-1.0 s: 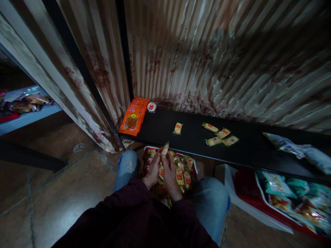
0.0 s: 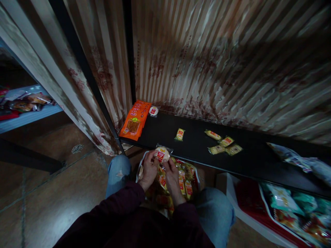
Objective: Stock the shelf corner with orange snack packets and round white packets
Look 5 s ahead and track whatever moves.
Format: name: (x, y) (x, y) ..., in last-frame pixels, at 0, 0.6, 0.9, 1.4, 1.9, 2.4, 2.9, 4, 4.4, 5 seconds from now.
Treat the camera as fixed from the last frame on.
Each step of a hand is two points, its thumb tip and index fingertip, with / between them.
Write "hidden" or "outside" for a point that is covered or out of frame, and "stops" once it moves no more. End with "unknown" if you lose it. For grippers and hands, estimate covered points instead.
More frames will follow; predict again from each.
round white snack packet with red label: (162, 154) (157, 149) (156, 143) (155, 137) (154, 132) (154, 128) (155, 124) (156, 115) (155, 113) (154, 111)
left hand: (158, 159)/(158, 152) (153, 155)/(153, 147) (150, 151)/(151, 143) (148, 142)/(150, 138) (148, 139)/(150, 133) (149, 136)/(150, 129) (151, 133)/(151, 125) (154, 121)/(154, 117) (155, 119)/(156, 115) (156, 118)/(156, 115)
right hand: (165, 160)/(164, 154) (161, 153)/(160, 150) (159, 149)/(159, 144) (158, 142)/(158, 138) (157, 138)/(159, 134) (158, 134)/(160, 130) (159, 130)/(163, 126) (158, 121)/(162, 118) (158, 119)/(161, 116) (157, 116)/(160, 114)

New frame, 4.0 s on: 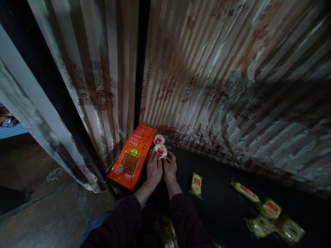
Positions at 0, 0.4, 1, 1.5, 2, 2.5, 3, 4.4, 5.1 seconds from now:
round white snack packet with red label: (161, 151) (160, 147) (159, 143) (159, 143) (158, 143) (158, 144) (158, 145) (157, 152) (157, 152)
left hand: (158, 159)/(158, 151) (160, 156)/(161, 149) (160, 154)/(161, 148) (161, 153)/(161, 148) (160, 152)/(161, 148) (160, 153)/(161, 149) (160, 156)/(163, 152) outside/(140, 236) outside
right hand: (163, 158)/(168, 153) (163, 154)/(167, 149) (162, 151)/(165, 147) (162, 150)/(165, 147) (161, 151)/(164, 147) (162, 152)/(164, 148) (164, 159)/(165, 154) outside outside

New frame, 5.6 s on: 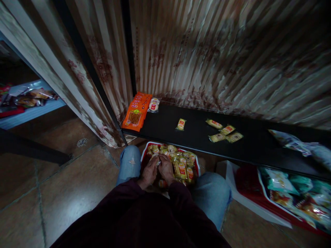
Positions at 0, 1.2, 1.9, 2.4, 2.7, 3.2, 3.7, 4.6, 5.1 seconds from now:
round white snack packet with red label: (158, 163) (159, 160) (156, 157) (158, 156) (158, 157) (161, 157) (160, 159) (158, 155) (157, 155)
left hand: (156, 167)/(159, 158) (159, 170)/(157, 155) (156, 161)/(157, 157) (154, 156)/(158, 153) (158, 161)/(158, 153) (157, 160)/(156, 154) (156, 158)/(152, 151) (155, 156)/(153, 153) (152, 155)/(150, 153)

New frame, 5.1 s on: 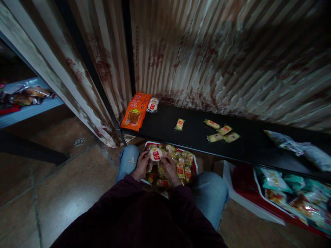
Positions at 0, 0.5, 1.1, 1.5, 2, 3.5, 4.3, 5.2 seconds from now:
round white snack packet with red label: (156, 154) (156, 153) (157, 151) (159, 149) (155, 147) (159, 143) (156, 121) (156, 108)
left hand: (151, 154)/(148, 152) (153, 155)/(149, 151) (155, 153)/(153, 150) (156, 150)/(155, 149) (155, 150)/(155, 148) unknown

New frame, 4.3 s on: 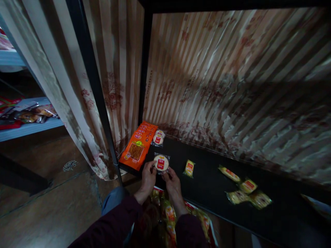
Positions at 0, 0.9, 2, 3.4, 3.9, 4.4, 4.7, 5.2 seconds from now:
round white snack packet with red label: (161, 163) (161, 145) (158, 142) stops
left hand: (154, 169)/(156, 162) (160, 153)/(158, 145) (158, 151)/(158, 145) (158, 150)/(159, 146) (158, 149)/(159, 146) (158, 150)/(161, 146) (159, 151)/(162, 150) (158, 164)/(162, 162)
right hand: (164, 170)/(165, 165) (163, 152)/(165, 148) (161, 149)/(162, 145) (161, 151)/(163, 144) (161, 151)/(163, 144) (161, 152)/(161, 147) (163, 155)/(162, 150) (162, 166)/(159, 161)

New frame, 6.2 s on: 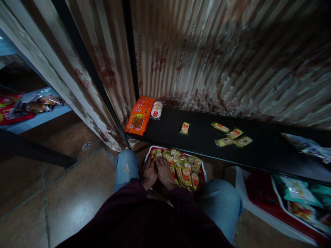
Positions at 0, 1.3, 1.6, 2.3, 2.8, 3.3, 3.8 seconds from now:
round white snack packet with red label: hidden (159, 166) (160, 167) (165, 164) (168, 161) stops
left hand: (153, 168)/(155, 159) (158, 160)/(156, 161) (159, 157)/(157, 160) (160, 153)/(161, 157) (163, 154)/(164, 155) (165, 158)/(165, 154) (163, 159)/(160, 153)
right hand: (159, 165)/(154, 160) (166, 162)/(164, 158) (166, 164)/(164, 160) (174, 162)/(167, 165) (178, 160)/(170, 163) (178, 160)/(171, 161) (175, 160)/(170, 160)

